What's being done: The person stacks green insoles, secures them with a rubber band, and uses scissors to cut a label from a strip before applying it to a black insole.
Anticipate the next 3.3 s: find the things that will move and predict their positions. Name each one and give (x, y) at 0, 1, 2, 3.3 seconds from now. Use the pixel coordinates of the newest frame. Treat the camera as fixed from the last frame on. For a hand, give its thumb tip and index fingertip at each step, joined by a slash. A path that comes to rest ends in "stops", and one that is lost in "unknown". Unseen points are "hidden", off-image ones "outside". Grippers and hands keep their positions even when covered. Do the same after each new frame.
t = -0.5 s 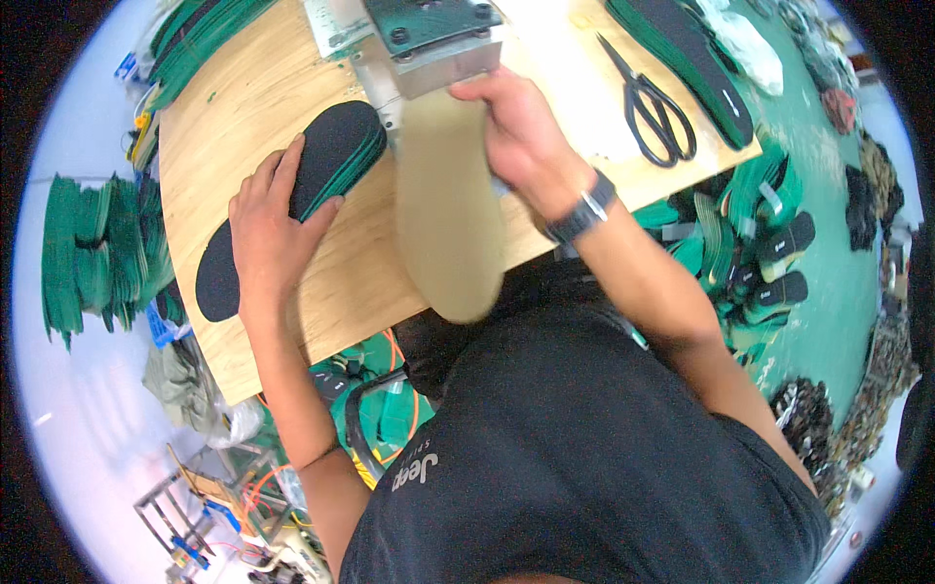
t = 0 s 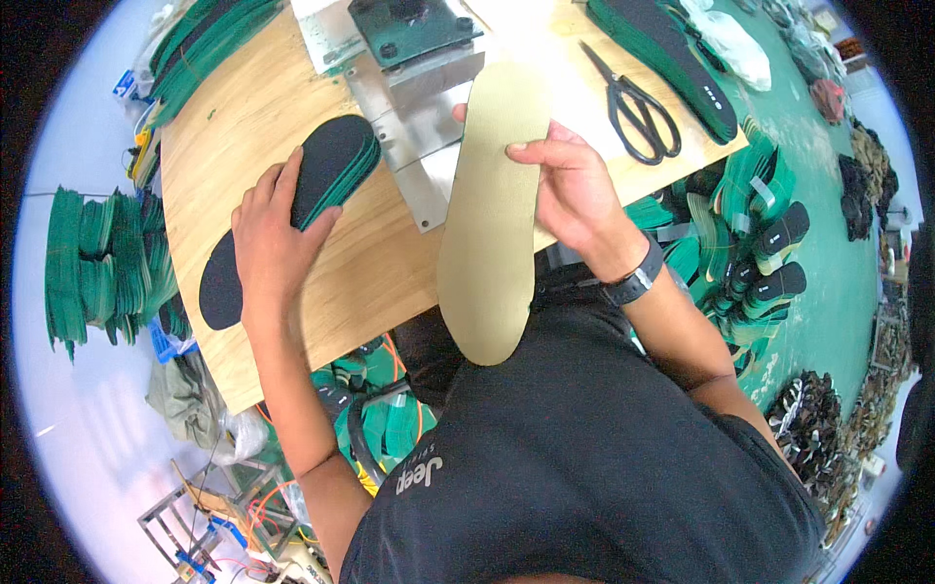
tan-backed insole: (494, 213) (441, 209) (456, 223) (430, 230)
right hand: (513, 147)/(478, 110) (535, 75)/(467, 74) (477, 128)/(465, 120) (447, 124)/(430, 95)

